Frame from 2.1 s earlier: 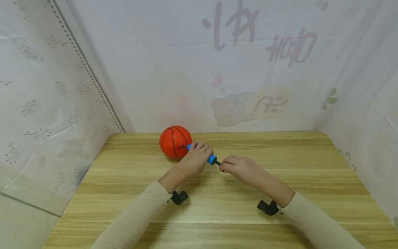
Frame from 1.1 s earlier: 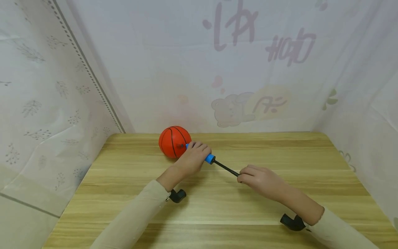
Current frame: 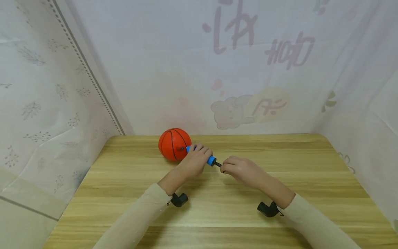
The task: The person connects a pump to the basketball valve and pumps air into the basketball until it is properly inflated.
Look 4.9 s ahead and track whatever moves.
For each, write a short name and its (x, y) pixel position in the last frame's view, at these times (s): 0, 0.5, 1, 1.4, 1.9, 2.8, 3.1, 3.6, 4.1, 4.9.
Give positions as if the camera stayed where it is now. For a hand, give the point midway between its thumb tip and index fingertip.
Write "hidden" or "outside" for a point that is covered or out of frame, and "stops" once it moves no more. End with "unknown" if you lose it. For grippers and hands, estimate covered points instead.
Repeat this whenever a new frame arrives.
right hand: (219, 174) (221, 177) (237, 187) (227, 182) (216, 174) (237, 189) (230, 181) (218, 173) (220, 177) (228, 179)

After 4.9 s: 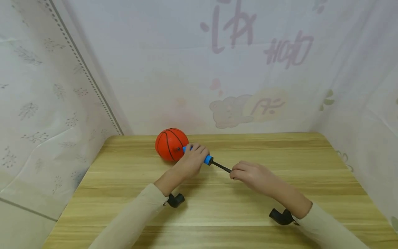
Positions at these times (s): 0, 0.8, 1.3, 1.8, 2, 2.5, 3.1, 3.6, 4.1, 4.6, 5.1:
right hand: (227, 179) (217, 176) (233, 182) (228, 178) (222, 174) (219, 175) (238, 183) (224, 175) (219, 173) (240, 183) (230, 178)

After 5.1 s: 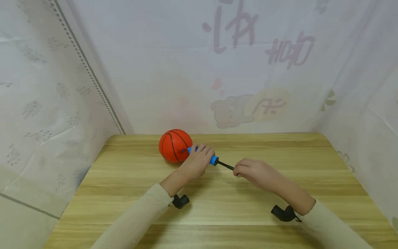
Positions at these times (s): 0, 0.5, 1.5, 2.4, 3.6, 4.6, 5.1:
right hand: (232, 178) (220, 172) (239, 180) (220, 172) (230, 176) (236, 180) (237, 177)

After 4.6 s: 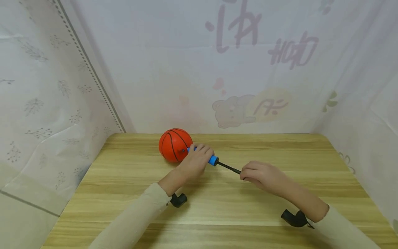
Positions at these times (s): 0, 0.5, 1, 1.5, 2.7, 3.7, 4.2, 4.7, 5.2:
right hand: (237, 180) (238, 178) (220, 170) (231, 176) (221, 170) (243, 181) (225, 173) (220, 170) (240, 179)

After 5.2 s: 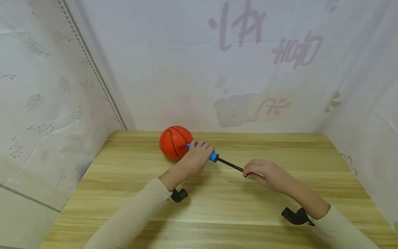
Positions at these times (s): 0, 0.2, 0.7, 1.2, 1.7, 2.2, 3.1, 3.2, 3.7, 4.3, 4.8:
right hand: (241, 178) (240, 176) (226, 170) (221, 171) (236, 180) (241, 180) (224, 168) (227, 170) (247, 179) (232, 172) (224, 169)

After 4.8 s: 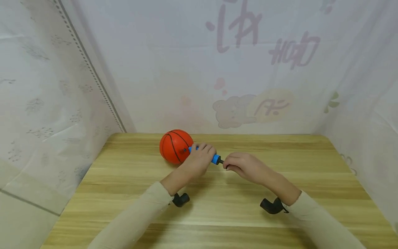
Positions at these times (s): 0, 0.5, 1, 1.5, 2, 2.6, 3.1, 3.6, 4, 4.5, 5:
small orange basketball: (177, 147) (177, 147) (177, 147) (177, 149) (178, 150) (183, 150) (186, 151) stops
blue hand pump: (205, 154) (203, 155) (203, 155) (206, 158) (208, 158) (217, 159) (220, 156) (221, 153) (221, 152) (220, 155) (220, 155)
left hand: (207, 161) (203, 162) (204, 161) (207, 163) (211, 161) (210, 152) (192, 150) stops
right hand: (222, 171) (242, 182) (242, 180) (226, 175) (224, 171) (234, 170) (236, 162) (235, 156) (234, 153) (230, 157) (228, 156)

